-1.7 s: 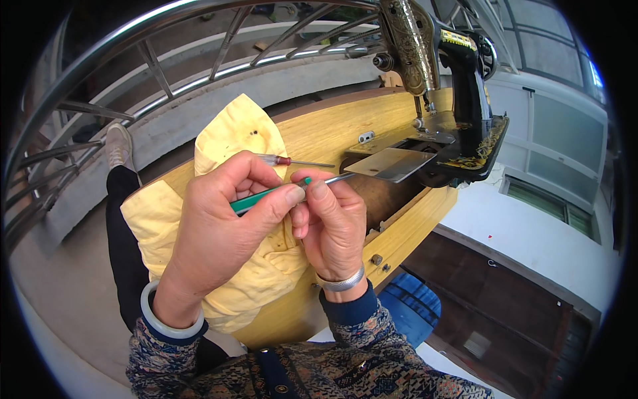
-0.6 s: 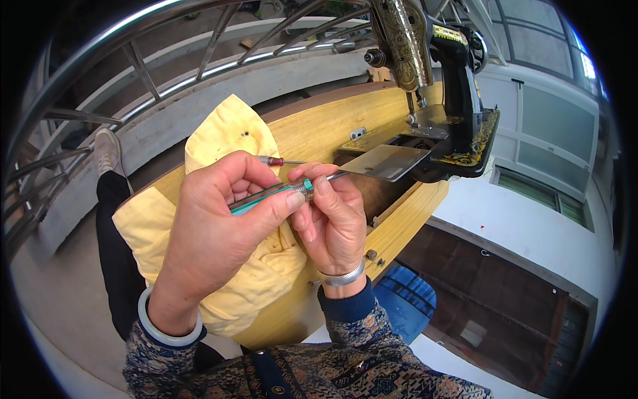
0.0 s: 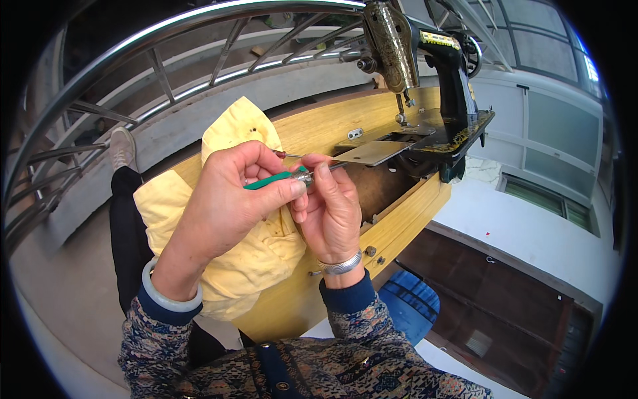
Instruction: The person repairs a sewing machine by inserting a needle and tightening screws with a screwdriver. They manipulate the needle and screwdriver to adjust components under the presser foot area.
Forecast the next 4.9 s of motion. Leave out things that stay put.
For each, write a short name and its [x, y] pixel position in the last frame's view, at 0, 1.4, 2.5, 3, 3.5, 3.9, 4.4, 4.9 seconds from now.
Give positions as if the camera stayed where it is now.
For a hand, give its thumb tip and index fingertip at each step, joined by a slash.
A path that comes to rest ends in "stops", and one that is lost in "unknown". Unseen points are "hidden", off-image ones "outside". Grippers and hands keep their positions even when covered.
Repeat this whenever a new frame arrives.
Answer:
green-handled screwdriver: [297, 177] [299, 177] [302, 175] [304, 175] [304, 175] [301, 174] [299, 190] [295, 200]
left hand: [298, 185]/[286, 176] [302, 190]/[285, 189] [301, 178]/[279, 186] [300, 194]/[280, 181] [294, 188]/[281, 186] [285, 169]/[276, 189] [287, 197]/[276, 211] [281, 209]/[273, 220]
right hand: [324, 166]/[305, 162] [326, 165]/[307, 169] [324, 166]/[304, 163] [382, 166]/[376, 163] [392, 156]/[388, 160] stops

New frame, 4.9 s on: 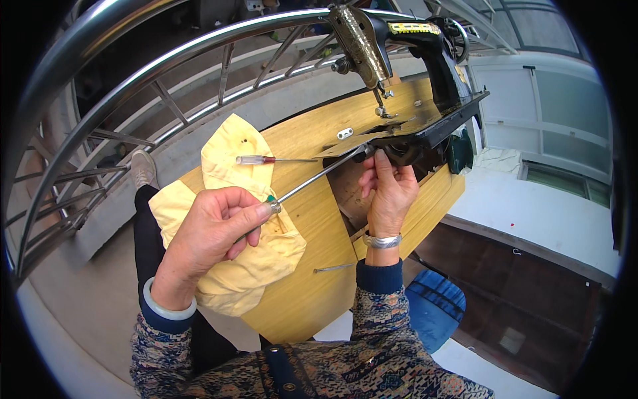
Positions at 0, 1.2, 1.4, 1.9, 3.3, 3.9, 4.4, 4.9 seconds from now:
green-handled screwdriver: [283, 199] [239, 201] [230, 197] [213, 183] [249, 200] [274, 202] stops
chair with blue back and leopard-print seat: [432, 311] [432, 311] [432, 311] [432, 311] [398, 312] [422, 370] stops
left hand: [268, 207]/[266, 218] [230, 236]/[217, 224] [226, 233]/[211, 219] [210, 225]/[192, 212] [234, 234]/[228, 224] [251, 232]/[239, 219] [257, 223]/[246, 207] [258, 228]/[243, 213]
right hand: [382, 152]/[379, 155] [419, 218]/[405, 205] [422, 251]/[409, 242] [338, 299]/[331, 303] [333, 286]/[326, 281] [337, 309]/[341, 307] [304, 307]/[332, 298] [317, 303]/[329, 300]

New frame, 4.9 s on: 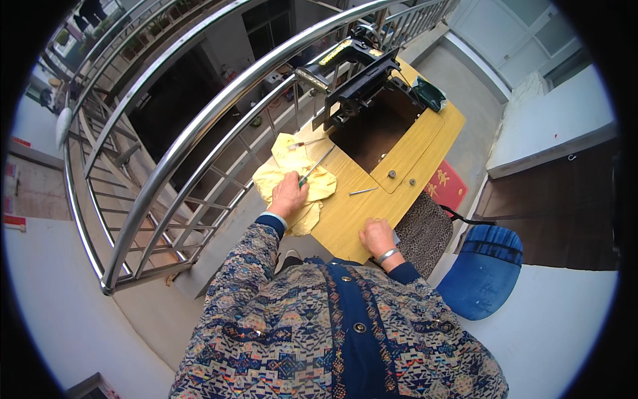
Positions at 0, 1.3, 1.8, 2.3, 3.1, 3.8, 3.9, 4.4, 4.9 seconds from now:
left hand: [306, 184]/[298, 182] [332, 153]/[332, 147] [346, 133]/[341, 124] [344, 128]/[339, 121] [344, 127]/[338, 120] [341, 128]/[337, 120] [340, 129]/[336, 121] [343, 128]/[342, 122] [345, 127]/[343, 122]
right hand: [361, 232]/[370, 228] [408, 143]/[416, 135] [414, 149]/[425, 139] [411, 149]/[424, 140] [408, 150]/[422, 140] [407, 120]/[414, 114] [406, 123]/[414, 115] stops

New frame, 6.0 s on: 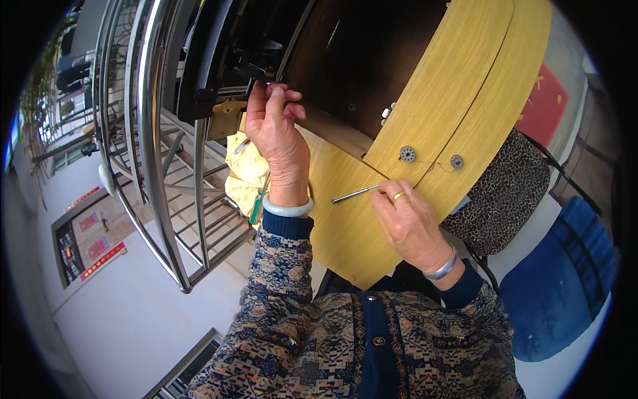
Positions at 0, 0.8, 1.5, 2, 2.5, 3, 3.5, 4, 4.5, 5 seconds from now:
thin nail-like metal pin: [356, 194] [346, 110] [299, 88] [287, 93] stops
left hand: [278, 88]/[276, 81] [284, 93]/[278, 75] [278, 104]/[271, 82] [277, 106]/[271, 84] [278, 107]/[271, 85] [278, 108]/[273, 85] [280, 109]/[272, 86] stops
right hand: [386, 206]/[380, 194] [381, 105]/[377, 99] [313, 89]/[307, 82] [299, 97]/[288, 91] [303, 93]/[296, 89] [299, 95]/[290, 92] stops

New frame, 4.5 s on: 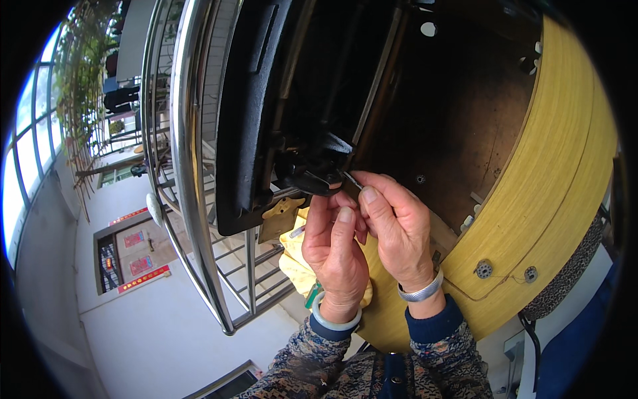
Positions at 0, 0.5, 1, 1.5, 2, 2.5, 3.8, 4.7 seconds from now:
green-handled screwdriver: [316, 290] [316, 290] [316, 290] [326, 270] [308, 280] [301, 254] [317, 250] [315, 248]
thin nail-like metal pin: [356, 183] [356, 181] [355, 174] [373, 170] [386, 165] [387, 164] [385, 168] [383, 170]
left hand: [345, 210]/[334, 178] [349, 211]/[336, 174] [343, 219]/[329, 183] [327, 286]/[319, 274] [316, 294]/[305, 280] [323, 265]/[307, 248] [325, 266]/[333, 250] [322, 264]/[330, 248]
right hand: [367, 192]/[353, 178] [368, 189]/[354, 179] [367, 181]/[352, 168] [379, 178]/[368, 157] [390, 170]/[383, 147] [392, 171]/[386, 149] [391, 175]/[383, 150] [391, 176]/[381, 157]

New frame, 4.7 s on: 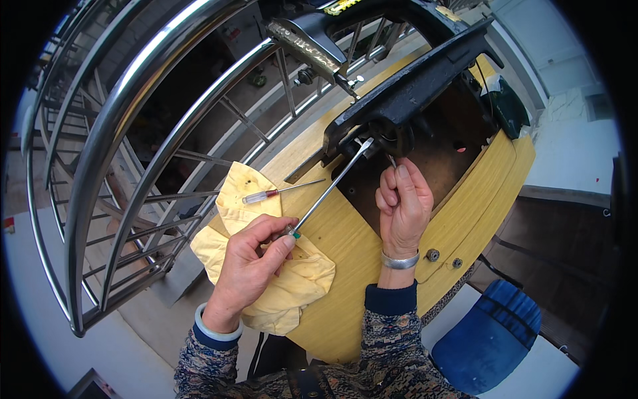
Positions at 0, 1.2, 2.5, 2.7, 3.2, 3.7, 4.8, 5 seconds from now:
green-handled screwdriver: [307, 215] [305, 214] [303, 211] [300, 209] [296, 203] [292, 199] [303, 206] [302, 204]
left hand: [291, 240]/[297, 225] [289, 238]/[294, 224] [284, 235]/[289, 221] [281, 234]/[286, 218] [281, 234]/[275, 214] [278, 227]/[277, 205] [294, 228]/[291, 222] [292, 224]/[291, 221]

